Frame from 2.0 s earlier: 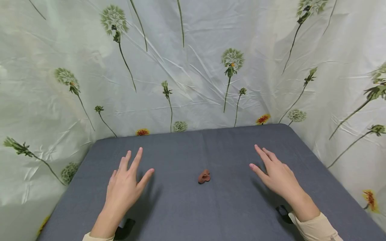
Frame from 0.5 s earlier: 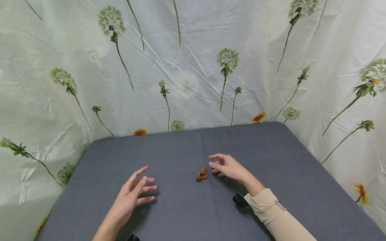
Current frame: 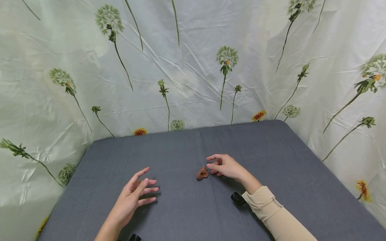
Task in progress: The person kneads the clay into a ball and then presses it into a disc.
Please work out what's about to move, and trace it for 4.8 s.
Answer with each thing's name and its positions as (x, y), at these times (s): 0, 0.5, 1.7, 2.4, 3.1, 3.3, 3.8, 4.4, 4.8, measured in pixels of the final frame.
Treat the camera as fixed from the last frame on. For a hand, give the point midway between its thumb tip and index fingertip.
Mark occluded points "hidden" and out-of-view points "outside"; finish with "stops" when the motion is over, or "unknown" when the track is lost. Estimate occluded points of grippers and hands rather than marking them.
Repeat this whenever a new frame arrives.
brown lump of clay: (203, 173) (201, 173) (199, 174) (201, 167) (191, 169) (188, 170) (201, 169) (188, 174) (199, 173)
left hand: (146, 174) (146, 175) (170, 158) (190, 157) (179, 155) (178, 153) (188, 156) (180, 154) (189, 158)
right hand: (205, 164) (200, 169) (202, 171) (202, 164) (187, 178) (187, 178) (200, 167) (188, 177) (199, 168)

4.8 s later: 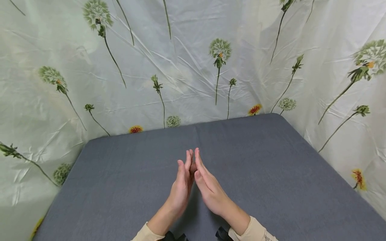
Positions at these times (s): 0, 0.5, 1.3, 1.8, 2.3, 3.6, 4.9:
brown lump of clay: (193, 168) (175, 172) (192, 171) (180, 173) hidden (179, 177) (182, 176)
left hand: (183, 154) (161, 144) (183, 154) (166, 146) stops
right hand: (193, 163) (178, 179) (190, 166) (181, 175) (178, 182) (180, 179) (184, 175)

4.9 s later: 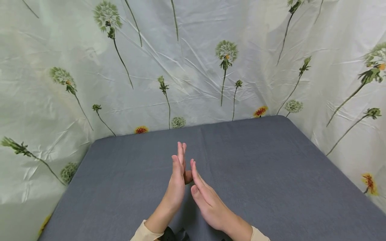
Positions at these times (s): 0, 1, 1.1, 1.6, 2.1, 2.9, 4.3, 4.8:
brown lump of clay: (188, 177) (184, 169) (180, 170) (188, 160) (189, 143) (193, 133) (171, 137) (184, 137)
left hand: (174, 148) (169, 147) (163, 145) (175, 147) (170, 124) (176, 117) (149, 109) (172, 115)
right hand: (190, 175) (184, 159) (180, 162) (187, 142) (191, 124) (194, 110) (172, 123) (184, 115)

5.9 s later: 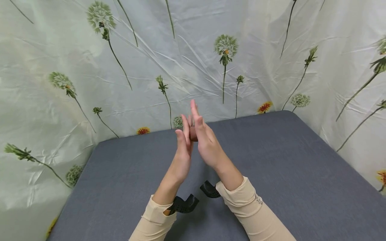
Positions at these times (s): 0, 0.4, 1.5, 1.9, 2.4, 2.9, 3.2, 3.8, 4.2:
brown lump of clay: (193, 133) (171, 137) (162, 140) (189, 133) (164, 139) (182, 133) (186, 134) (164, 138) (186, 134)
left hand: (177, 119) (147, 113) (141, 111) (173, 118) (140, 110) (168, 117) (171, 118) (143, 111) (171, 117)
right hand: (193, 108) (172, 123) (164, 129) (188, 111) (166, 128) (182, 114) (185, 113) (164, 130) (186, 112)

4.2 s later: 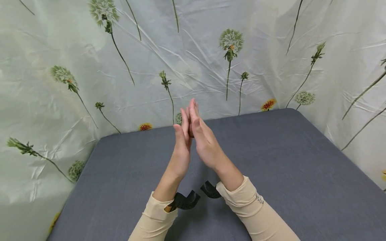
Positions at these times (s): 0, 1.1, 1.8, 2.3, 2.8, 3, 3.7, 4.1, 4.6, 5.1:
brown lump of clay: (191, 131) (183, 134) (163, 138) (187, 133) (175, 138) (165, 139) (189, 135) (170, 139) (192, 136) (172, 139)
left hand: (176, 113) (168, 112) (141, 104) (173, 111) (155, 108) (145, 106) (172, 112) (148, 106) (176, 112) (147, 107)
right hand: (191, 109) (182, 114) (165, 127) (185, 111) (175, 122) (165, 131) (187, 113) (168, 127) (187, 111) (170, 126)

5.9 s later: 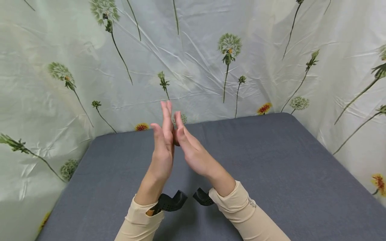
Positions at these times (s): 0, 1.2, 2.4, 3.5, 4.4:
brown lump of clay: (176, 138) (164, 142) hidden hidden hidden
left hand: (156, 109) (146, 105) (153, 109) (158, 110) (145, 108)
right hand: (176, 118) (163, 127) (164, 124) (169, 123) (158, 131)

